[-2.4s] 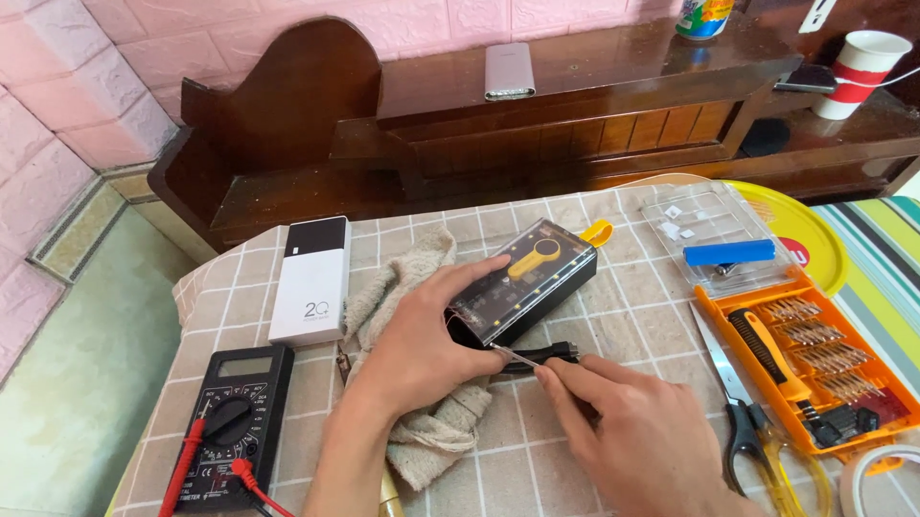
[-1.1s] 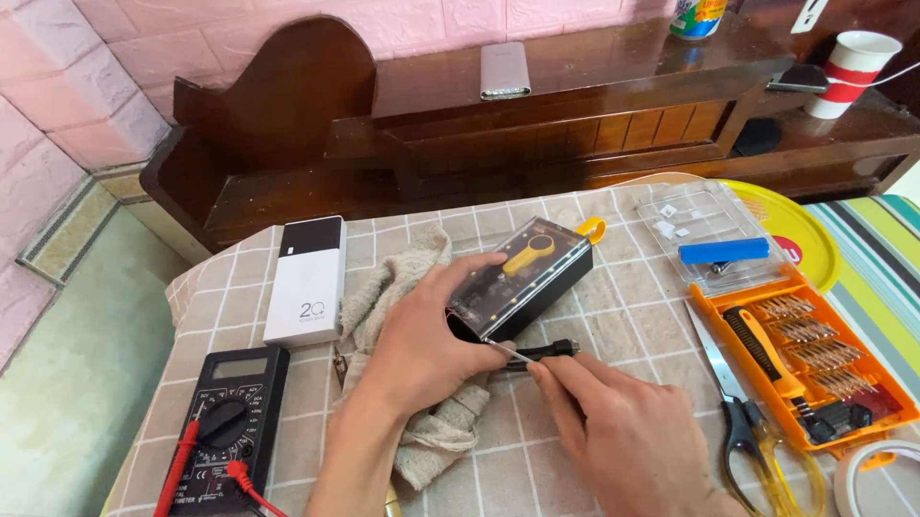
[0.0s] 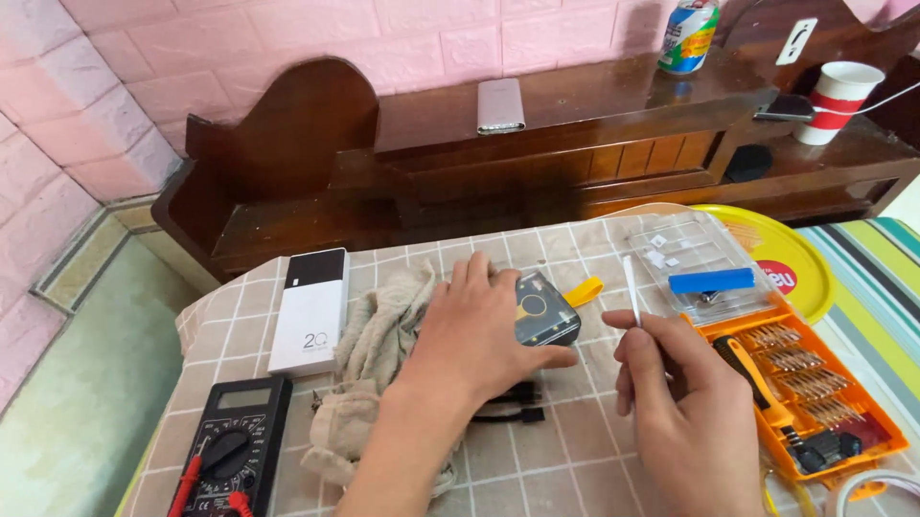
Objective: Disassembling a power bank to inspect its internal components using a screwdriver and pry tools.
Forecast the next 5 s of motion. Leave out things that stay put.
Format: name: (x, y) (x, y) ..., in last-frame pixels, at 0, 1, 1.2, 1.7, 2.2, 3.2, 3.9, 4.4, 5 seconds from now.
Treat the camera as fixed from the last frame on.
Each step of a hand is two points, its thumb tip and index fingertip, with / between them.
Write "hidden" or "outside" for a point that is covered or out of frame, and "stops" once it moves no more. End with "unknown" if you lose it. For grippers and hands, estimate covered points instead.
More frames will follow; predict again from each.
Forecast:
black power bank case with yellow strap: (520, 319) (522, 392) (522, 392) (519, 395) (520, 395) (520, 404) (525, 414) stops
clear plastic power bank cover: (526, 306) (526, 388) (528, 388) (525, 389) (526, 390) (528, 399) (532, 410) stops
black and yellow circuit board with cables: (528, 309) (526, 388) (527, 388) (525, 389) (526, 390) (528, 399) (532, 410) stops
blue-handled screwdriver: (638, 323) (684, 440) (701, 445) (695, 432) (636, 410) (637, 439) (636, 449) (670, 460) (631, 457)
left hand: (575, 361)/(513, 291) (551, 459)/(561, 366) (550, 455)/(560, 369) (550, 459)/(557, 366) (548, 460)/(564, 373) (543, 484)/(567, 385) (541, 499)/(572, 396) (542, 495)/(571, 396) (551, 493)/(573, 396)
right hand: (636, 334)/(604, 322) (662, 448)/(617, 412) (664, 445)/(629, 430) (660, 433)/(624, 425) (660, 397)/(628, 410) (642, 442)/(603, 464) (656, 443)/(620, 458) (675, 466)/(625, 458) outside/(621, 473)

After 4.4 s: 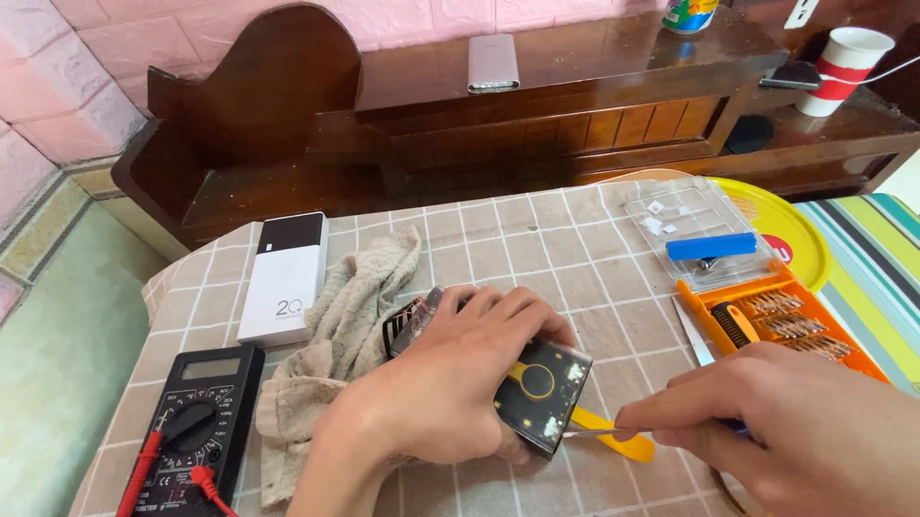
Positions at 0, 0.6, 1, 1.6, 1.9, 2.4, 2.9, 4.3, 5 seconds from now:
black power bank case with yellow strap: (510, 379) (513, 376) (524, 374) (506, 389) (490, 402) (504, 406) (546, 424) (441, 267) (491, 319)
clear plastic power bank cover: (517, 373) (521, 373) (532, 370) (521, 367) (436, 269) (369, 265) (405, 290) (389, 238) (389, 238)
black and yellow circuit board with cables: (517, 373) (520, 371) (529, 365) (516, 373) (490, 375) (515, 383) (558, 402) (469, 267) (529, 349)
blue-handled screwdriver: (661, 429) (621, 427) (594, 400) (617, 385) (660, 400) (579, 404) (623, 431) (603, 331) (646, 307)
left hand: (526, 467)/(559, 362) (535, 464)/(562, 363) (571, 443)/(565, 333) (547, 445)/(552, 309) (512, 336)/(487, 240) (363, 208)/(401, 211) (411, 261)/(363, 228) (447, 224)/(488, 255) (519, 299)/(538, 308)
right hand: (666, 435)/(614, 427) (647, 514)/(610, 442) (625, 401)/(591, 415) (604, 389)/(662, 432) (614, 423)/(620, 423) (507, 457)/(572, 380) (608, 491)/(610, 384) (539, 272)/(516, 264) (600, 240)/(572, 232)

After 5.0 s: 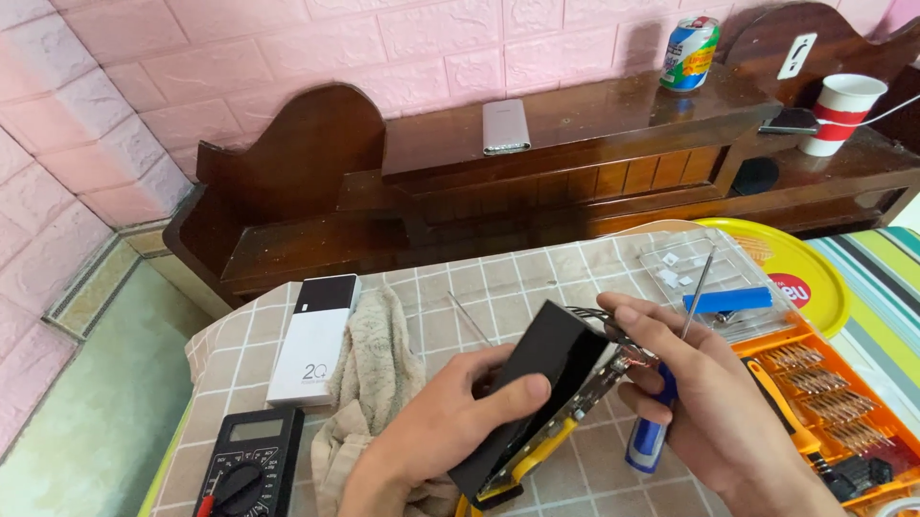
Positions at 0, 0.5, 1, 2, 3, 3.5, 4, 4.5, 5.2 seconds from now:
black power bank case with yellow strap: (529, 399) (494, 362) (374, 324) (454, 381) (469, 380) (480, 386) (460, 367) (480, 395) (453, 376)
black and yellow circuit board with cables: (563, 424) (605, 352) (576, 371) (561, 378) stops
silver foil-wrapped battery: hidden (493, 373) (373, 329) (461, 384) (475, 385) (485, 387) (470, 384) (552, 311) (654, 387)
blue-handled screwdriver: (668, 373) (700, 358) (620, 282) (601, 307) (547, 346) (557, 344) (560, 378) (633, 347) (698, 341)
left hand: (551, 375)/(566, 376) (483, 310)/(482, 340) (322, 291)/(401, 280) (476, 354)/(471, 332) (457, 312)/(484, 289) (466, 321)/(470, 308) (437, 308)/(431, 298) (476, 332)/(510, 310) (422, 309)/(459, 301)
right hand: (620, 311)/(593, 300) (691, 282)/(665, 291) (542, 277)/(547, 260) (552, 309)/(543, 321) (502, 370)/(498, 321) (504, 371)/(513, 328) (488, 379)/(498, 344) (578, 299)/(592, 267) (631, 292)/(613, 317)

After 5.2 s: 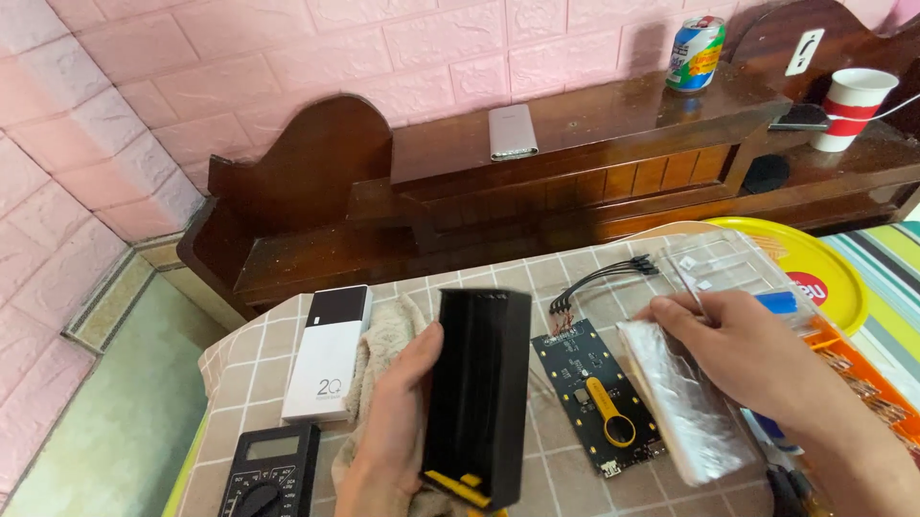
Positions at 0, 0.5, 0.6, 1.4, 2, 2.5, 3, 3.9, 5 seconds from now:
black power bank case with yellow strap: (476, 395) (457, 378) (450, 375) (498, 419) (458, 433) (443, 418) (432, 407) (538, 406) (610, 449)
black and yellow circuit board with cables: (595, 396) (595, 396) (595, 396) (592, 405) (598, 420) (601, 434) (600, 433) (691, 374) (597, 327)
silver foil-wrapped battery: (681, 401) (708, 447) (703, 457) stops
blue-handled screwdriver: (726, 352) (665, 328) (656, 331) (590, 354) (588, 351) (602, 361) (639, 392) (734, 270) (695, 336)
left hand: (441, 326)/(476, 315) (420, 316)/(458, 304) (418, 314)/(456, 305) (479, 341)/(497, 324) (464, 373)/(547, 396) unknown
right hand: (654, 302)/(635, 328) (634, 356)/(646, 371) (606, 355)/(629, 368) (547, 377)/(607, 360) (543, 376)/(601, 366) (583, 370)/(594, 389) (594, 377)/(547, 330) (681, 291)/(629, 272) (641, 288)/(636, 254)

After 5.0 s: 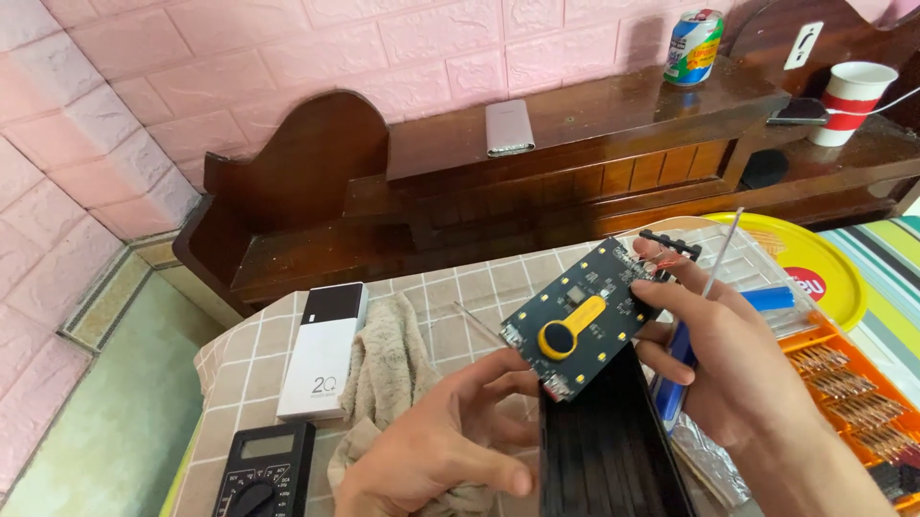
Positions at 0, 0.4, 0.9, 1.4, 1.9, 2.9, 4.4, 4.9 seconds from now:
black power bank case with yellow strap: (604, 445) (506, 410) (486, 343) (479, 343) (461, 323) (508, 360) (507, 344) (503, 347)
black and yellow circuit board with cables: (586, 319) (576, 299) (581, 347) (577, 396) (509, 378) (581, 391) (537, 467) (529, 476)
blue-handled screwdriver: (690, 330) (681, 334) (676, 333) (652, 347) (610, 372) (621, 469) stops
left hand: (533, 483)/(557, 358) (518, 408)/(526, 335) (467, 340)/(520, 347) (444, 314)/(517, 319) (426, 301)/(477, 299) (500, 339)/(506, 320) (497, 338)/(502, 320) (481, 320)/(495, 316)
right hand: (635, 281)/(631, 248) (635, 275)/(634, 235) (634, 282)/(617, 269) (583, 319)/(566, 300) (554, 323)/(561, 341) (602, 308)/(572, 280) (523, 376)/(508, 329) (518, 391)/(524, 294)

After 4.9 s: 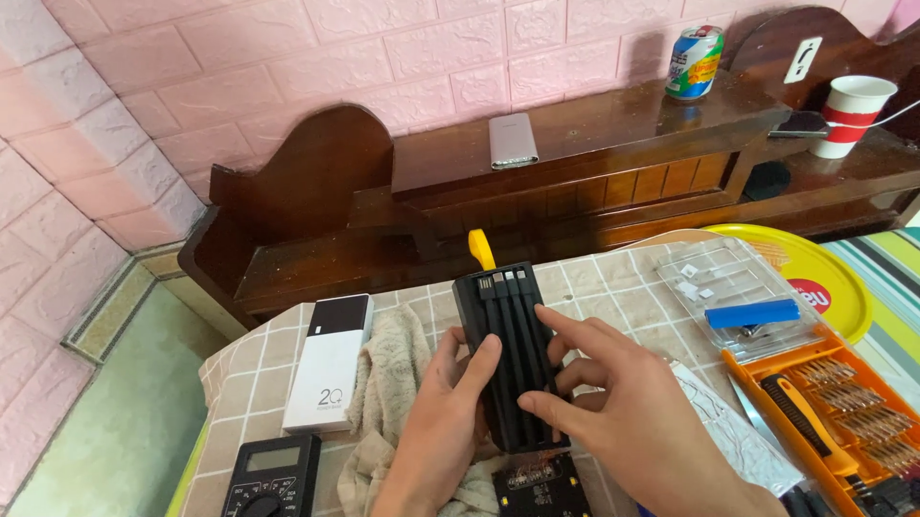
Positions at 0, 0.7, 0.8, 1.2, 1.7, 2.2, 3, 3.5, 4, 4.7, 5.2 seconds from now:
black power bank case with yellow strap: (515, 359) (530, 370) (529, 369) (538, 381) (549, 391) (547, 395) (547, 400) (551, 407) (549, 383) (498, 337) (505, 335)
black and yellow circuit board with cables: (542, 490) (533, 499) (526, 502) (525, 505) (522, 508) (521, 510) outside outside outside (537, 483) (541, 464)
left hand: (493, 332)/(506, 328) (505, 339)/(505, 312) (500, 338)/(505, 306) (514, 343)/(502, 285) (551, 373)/(515, 287) (570, 402)/(511, 286) (573, 413)/(540, 334) (548, 375)/(542, 338) (558, 400)/(528, 319) (505, 355)/(454, 291) (463, 326)/(446, 285)
right hand: (529, 404)/(534, 306) (542, 369)/(550, 293) (546, 357)/(561, 285) (569, 323)/(562, 295) (578, 308)/(576, 310) (564, 326)/(573, 312) (569, 319)/(567, 314) (556, 328)/(570, 320) (558, 324)/(548, 323) (523, 391)/(513, 333) (540, 374)/(528, 303)

